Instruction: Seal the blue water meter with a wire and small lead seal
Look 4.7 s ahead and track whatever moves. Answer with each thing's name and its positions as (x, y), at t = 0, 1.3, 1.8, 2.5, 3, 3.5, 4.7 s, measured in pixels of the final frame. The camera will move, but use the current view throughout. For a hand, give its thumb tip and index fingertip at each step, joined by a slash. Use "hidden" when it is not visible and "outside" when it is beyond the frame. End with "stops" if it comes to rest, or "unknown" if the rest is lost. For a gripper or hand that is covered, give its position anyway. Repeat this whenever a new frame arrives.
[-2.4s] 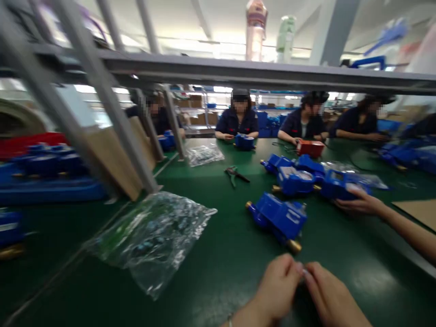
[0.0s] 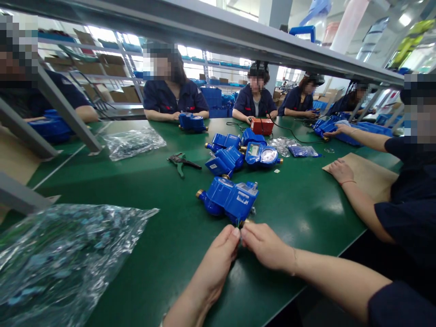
blue water meter: (229, 200) (214, 222) stops
small seal with green wire: (240, 233) (246, 248) (247, 247) (245, 242) (244, 243) (248, 244) (241, 238)
left hand: (243, 230)/(238, 242) (244, 243)/(250, 249) (250, 244)/(254, 250) (246, 241)/(244, 260) (245, 239)/(246, 257) (249, 237)/(250, 252) (226, 237)/(230, 260)
right hand: (242, 235)/(245, 248) (256, 232)/(247, 221) (251, 244)/(252, 239) (252, 255)/(242, 249) (254, 262)/(243, 250) (250, 250)/(251, 262) (261, 212)/(257, 227)

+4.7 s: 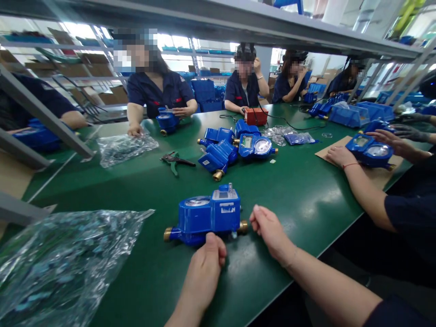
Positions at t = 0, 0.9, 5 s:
blue water meter: (206, 218) (206, 238) hidden
small seal with green wire: (234, 233) (253, 232) hidden
left hand: (217, 234)/(224, 255) (212, 265)/(171, 225) (201, 216)/(185, 192)
right hand: (252, 206)/(250, 221) (264, 195)/(241, 198) unknown

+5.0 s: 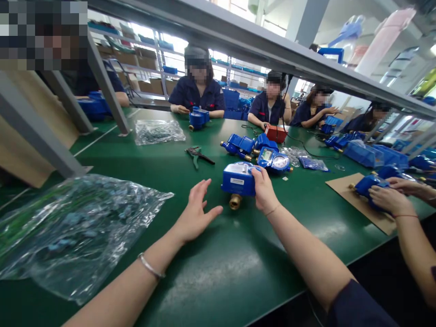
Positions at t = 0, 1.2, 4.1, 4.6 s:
blue water meter: hidden (240, 212) (229, 215) (230, 210)
left hand: (222, 208)/(212, 183) (233, 232)/(220, 185) (241, 291)/(244, 269) (234, 236)/(225, 213)

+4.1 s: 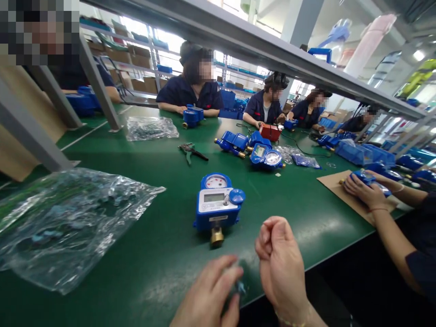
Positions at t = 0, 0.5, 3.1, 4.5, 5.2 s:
small seal with green wire: (240, 288) hidden (265, 240) (244, 252) (243, 255)
left hand: (227, 276)/(231, 256) (223, 228)/(214, 203) (240, 250)/(244, 247) (239, 257)/(240, 264) (236, 261)/(239, 266)
right hand: (283, 222)/(269, 227) (266, 220)/(267, 224) (261, 245)/(265, 235) (248, 259)/(243, 249) (243, 262)/(241, 251)

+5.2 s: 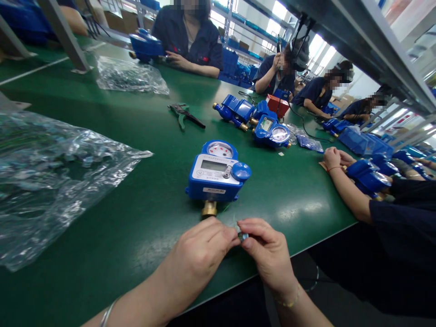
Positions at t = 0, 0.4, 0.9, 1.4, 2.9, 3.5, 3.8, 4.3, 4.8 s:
small seal with green wire: (243, 236) (245, 238) (241, 242) (239, 245) (238, 240) (235, 242) (238, 241) stops
left hand: (235, 242)/(239, 247) (241, 250)/(242, 240) (236, 249)/(242, 242) (236, 253)/(244, 243) (230, 246)/(240, 238) (225, 237)/(234, 229) (228, 238)/(242, 229) (231, 251)/(245, 235) (229, 247)/(246, 245)
right hand: (242, 243)/(241, 232) (245, 244)/(242, 234) (250, 244)/(241, 250) (242, 239)/(247, 256) (247, 245)/(244, 251) (246, 241)/(241, 250) (246, 240)/(242, 250) (243, 239)/(243, 254) (242, 251)/(238, 256)

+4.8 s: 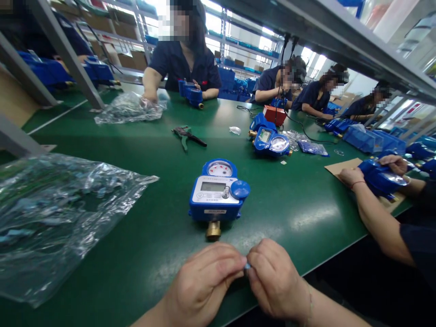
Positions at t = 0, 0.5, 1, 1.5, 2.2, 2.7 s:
small seal with green wire: (247, 266) (245, 265) (238, 265) (238, 261) (238, 260) (238, 257)
left hand: (234, 272)/(250, 269) (237, 268)/(248, 265) (236, 250)/(233, 280) (239, 252)/(240, 275) (238, 245)/(238, 272) (237, 243)/(238, 270)
right hand: (249, 275)/(245, 279) (250, 273)/(244, 275) (248, 271)/(248, 277) (243, 266)/(240, 277) (243, 267)/(240, 272) (241, 261)/(241, 272)

